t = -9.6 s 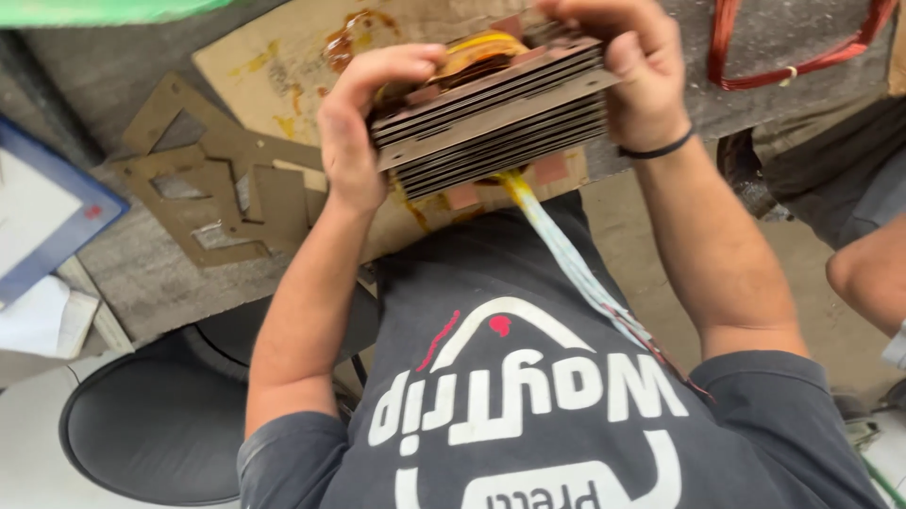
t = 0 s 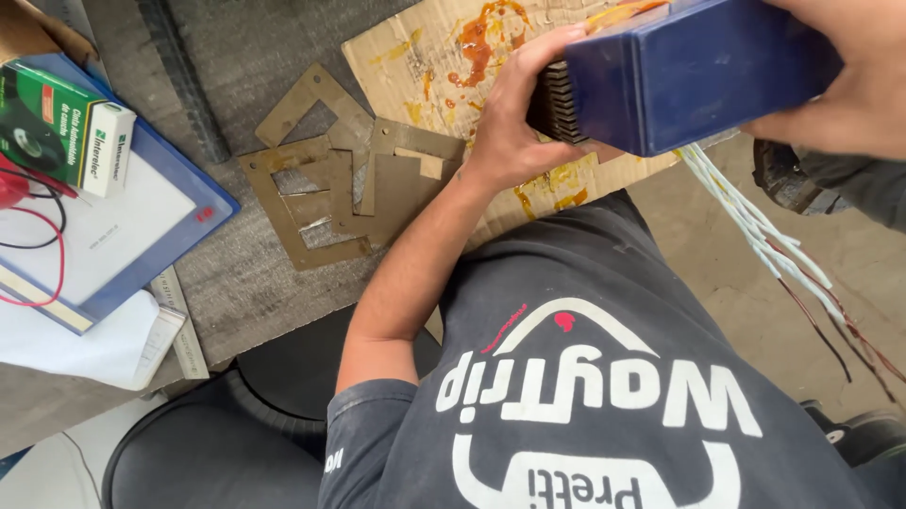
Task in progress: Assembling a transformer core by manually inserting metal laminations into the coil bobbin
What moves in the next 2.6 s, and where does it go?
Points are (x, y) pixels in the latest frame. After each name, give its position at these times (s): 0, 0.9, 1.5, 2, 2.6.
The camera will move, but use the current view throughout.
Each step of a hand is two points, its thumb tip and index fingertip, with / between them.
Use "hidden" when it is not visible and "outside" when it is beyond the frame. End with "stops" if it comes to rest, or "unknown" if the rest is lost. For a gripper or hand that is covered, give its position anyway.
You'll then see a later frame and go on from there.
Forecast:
transformer core with coil and leads: (587, 85) (646, 73) (659, 53) (650, 55) (631, 39)
dark blue box: hidden (818, 74) (778, 31) (783, 26) (771, 23)
left hand: (597, 142)/(570, 41) (609, 150)/(567, 47) (605, 133)/(567, 38) (591, 154)/(533, 72) (551, 142)/(535, 77)

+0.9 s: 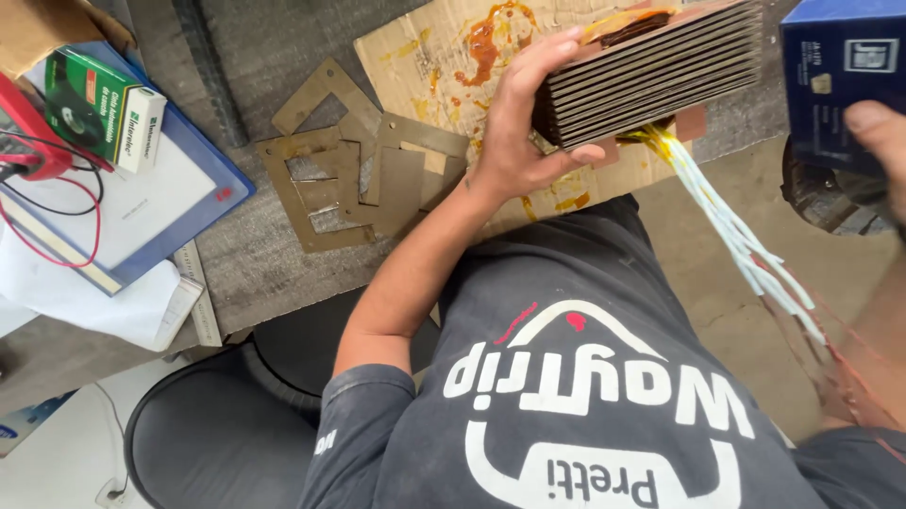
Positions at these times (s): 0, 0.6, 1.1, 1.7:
transformer core with coil and leads: (648, 78) (661, 59) (653, 60) (637, 42)
dark blue box: (847, 85) (800, 38) (803, 34) (795, 30)
left hand: (607, 154)/(569, 49) (604, 137)/(567, 40) (591, 157)/(534, 72) (552, 142)/(538, 77)
right hand: (860, 107)/(873, 67) (737, 89)/outside (742, 77)/outside (739, 71)/outside

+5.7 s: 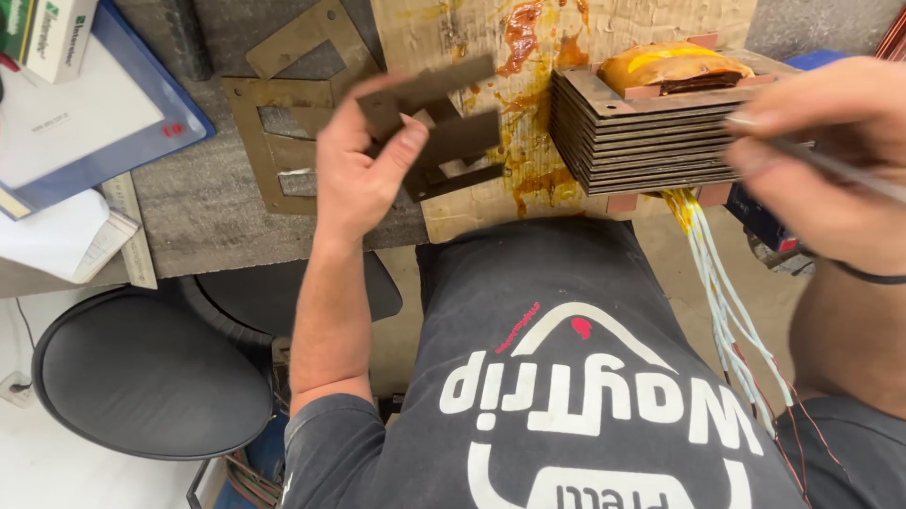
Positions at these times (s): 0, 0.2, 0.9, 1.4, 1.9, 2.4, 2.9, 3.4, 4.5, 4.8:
E-shaped metal lamination: (436, 130) (474, 135) (479, 122) (483, 120) (483, 122) (482, 120) (484, 140) (632, 114) (682, 155) (757, 190)
thin metal pick tool: (828, 163) (801, 166) (765, 162) (740, 163) (739, 165) (737, 161) (742, 165) (716, 156) (712, 141) (722, 152)
left hand: (424, 128)/(409, 88) (455, 127)/(453, 129) (460, 111)/(465, 99) (462, 111)/(466, 97) (462, 110)/(465, 103) (462, 109)/(466, 99) (452, 152)/(460, 127) (576, 147)/(577, 113) (597, 169)/(606, 150) (605, 161)/(651, 173)
right hand: (718, 150)/(727, 111) (713, 139)/(711, 122) (668, 139)/(718, 143) (655, 120)/(681, 169) (659, 121)/(708, 175) (651, 123)/(698, 136) (648, 119)/(699, 137) (641, 109)/(673, 138) (639, 104)/(682, 127) (642, 118)/(675, 126)

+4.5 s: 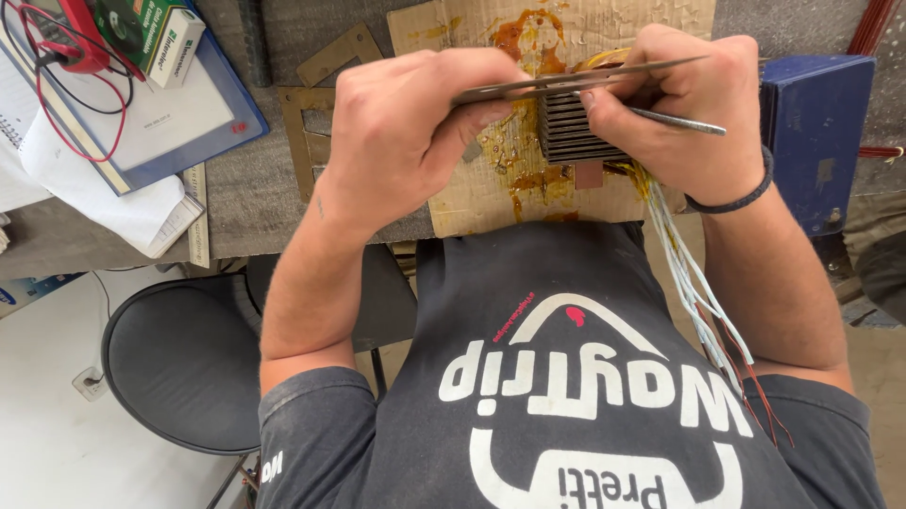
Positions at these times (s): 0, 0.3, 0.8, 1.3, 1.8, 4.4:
E-shaped metal lamination: (573, 82) (636, 107) (662, 87) (675, 82) (686, 84) (759, 71)
thin metal pick tool: (658, 117) (669, 127) (736, 105) (763, 100) (764, 97) (835, 137)
left hand: (506, 93)/(510, 76) (511, 86)/(548, 94) (620, 114)/(569, 95) (606, 103)/(609, 85) (569, 85)/(621, 88) (672, 42)/(661, 94)
right hand: (593, 89)/(631, 106) (596, 100)/(625, 107) (661, 84)/(682, 92) (683, 73)/(710, 82) (689, 83)/(689, 75) (754, 83)/(783, 132)

